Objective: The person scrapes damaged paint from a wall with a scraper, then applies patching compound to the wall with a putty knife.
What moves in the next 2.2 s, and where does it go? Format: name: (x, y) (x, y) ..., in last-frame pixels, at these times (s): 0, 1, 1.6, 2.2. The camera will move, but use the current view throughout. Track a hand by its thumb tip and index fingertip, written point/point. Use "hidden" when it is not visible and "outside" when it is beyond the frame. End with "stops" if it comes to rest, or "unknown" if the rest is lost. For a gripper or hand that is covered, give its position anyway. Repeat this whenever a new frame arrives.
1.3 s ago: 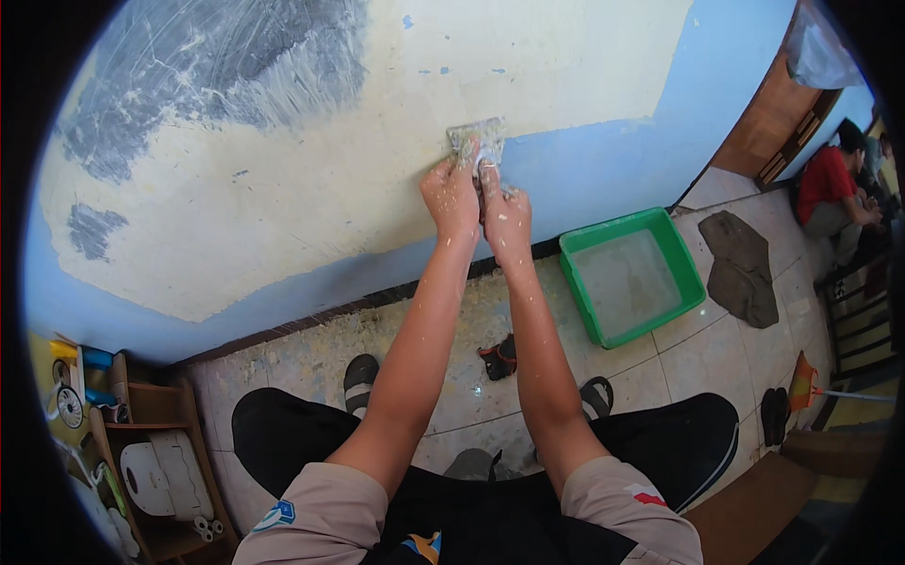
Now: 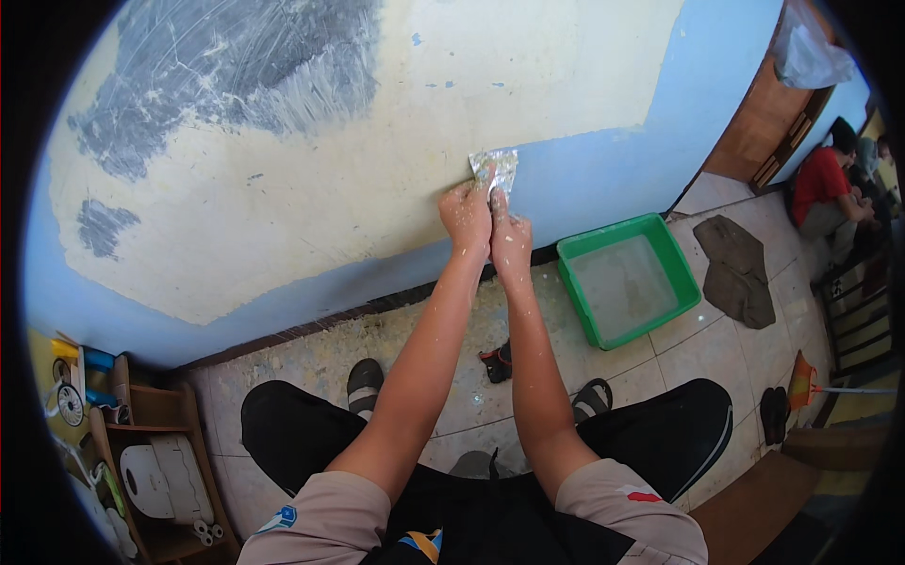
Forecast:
paint-splattered metal scraper: (493, 178) (488, 186) (498, 197) (510, 193)
left hand: (491, 168)/(492, 187) (485, 179)/(487, 194) (495, 187)/(497, 199) (506, 189)/(508, 194)
right hand: (499, 192)/(487, 226) (492, 201)/(482, 233) (502, 207)/(491, 241) (518, 202)/(515, 237)

